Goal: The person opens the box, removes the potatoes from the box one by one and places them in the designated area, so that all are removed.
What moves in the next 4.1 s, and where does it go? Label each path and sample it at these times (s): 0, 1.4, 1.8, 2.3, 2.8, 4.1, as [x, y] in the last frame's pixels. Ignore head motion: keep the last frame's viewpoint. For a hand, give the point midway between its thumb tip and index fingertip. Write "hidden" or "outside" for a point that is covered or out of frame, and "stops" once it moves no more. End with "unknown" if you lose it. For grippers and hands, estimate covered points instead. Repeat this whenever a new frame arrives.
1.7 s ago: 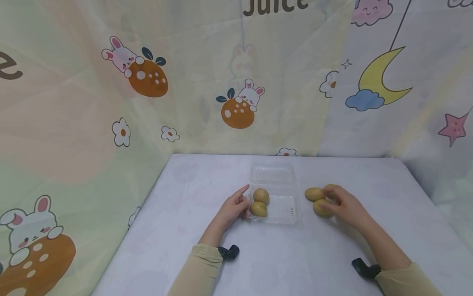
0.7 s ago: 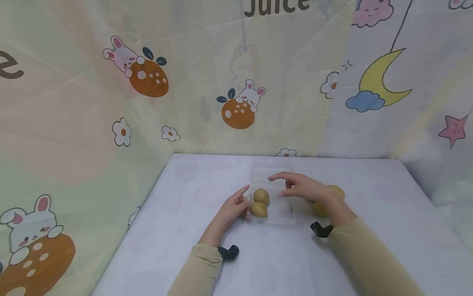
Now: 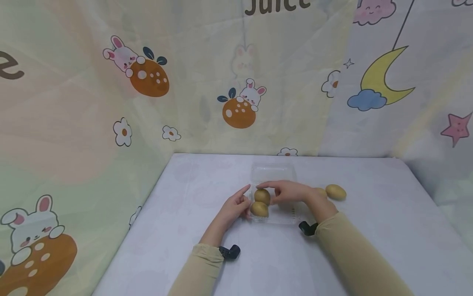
yellow-brown potato: [262, 197] [268, 199] [269, 198] [278, 190] [299, 184] [347, 206]
right hand: [265, 196] [267, 200] [268, 199] [276, 191] [297, 184] [351, 203]

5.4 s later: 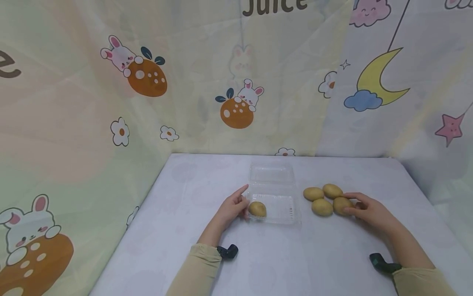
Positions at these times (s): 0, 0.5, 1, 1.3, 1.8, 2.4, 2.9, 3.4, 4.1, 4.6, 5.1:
yellow-brown potato: [257, 210] [257, 210] [257, 210] [257, 210] [257, 210] [257, 210] [257, 210] [258, 209] [259, 208] [262, 204] [280, 194]
right hand: [346, 204] [347, 201] [334, 193] [313, 191] [289, 190] [271, 192] [261, 198] [257, 207] [258, 208] [262, 205] [279, 195]

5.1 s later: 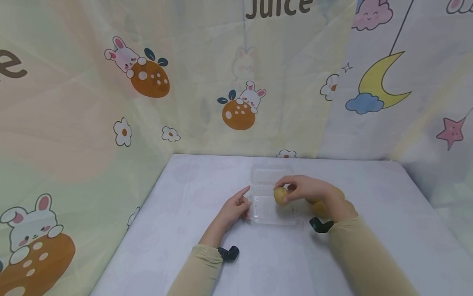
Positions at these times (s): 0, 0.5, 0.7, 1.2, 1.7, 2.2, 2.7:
yellow-brown potato: [282, 196] [316, 194] [331, 193] [356, 191] [357, 198] stops
right hand: [281, 197] [315, 193] [330, 191] [359, 188] [358, 193] stops

